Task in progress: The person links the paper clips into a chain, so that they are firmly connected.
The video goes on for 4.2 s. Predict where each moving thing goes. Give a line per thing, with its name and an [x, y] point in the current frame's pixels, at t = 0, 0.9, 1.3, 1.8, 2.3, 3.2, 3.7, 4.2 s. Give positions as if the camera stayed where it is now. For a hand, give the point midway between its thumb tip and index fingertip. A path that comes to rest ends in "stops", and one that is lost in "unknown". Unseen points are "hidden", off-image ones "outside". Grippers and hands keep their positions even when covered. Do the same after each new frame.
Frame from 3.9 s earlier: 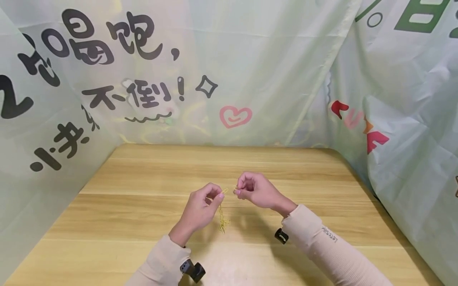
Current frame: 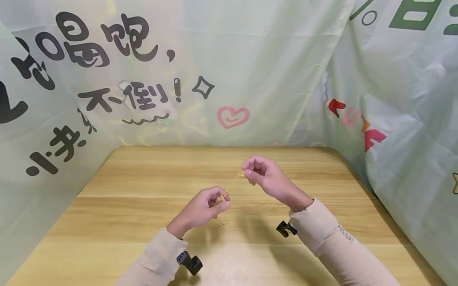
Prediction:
yellow paper clip chain: [230, 187] [238, 182] [244, 187] [242, 190] [233, 206] [229, 214] [233, 213] [227, 211]
left hand: [233, 205] [223, 213] [213, 218] [197, 211] [200, 203] [221, 193] [217, 185] [217, 185]
right hand: [248, 173] [268, 154] [278, 148] [284, 156] [271, 175] [242, 190] [239, 187] [239, 186]

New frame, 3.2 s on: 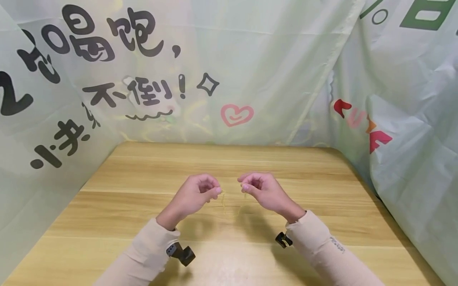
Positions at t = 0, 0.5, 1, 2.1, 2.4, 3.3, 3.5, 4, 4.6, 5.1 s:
yellow paper clip chain: [232, 213] [236, 212] [230, 210] [228, 200] [229, 197] stops

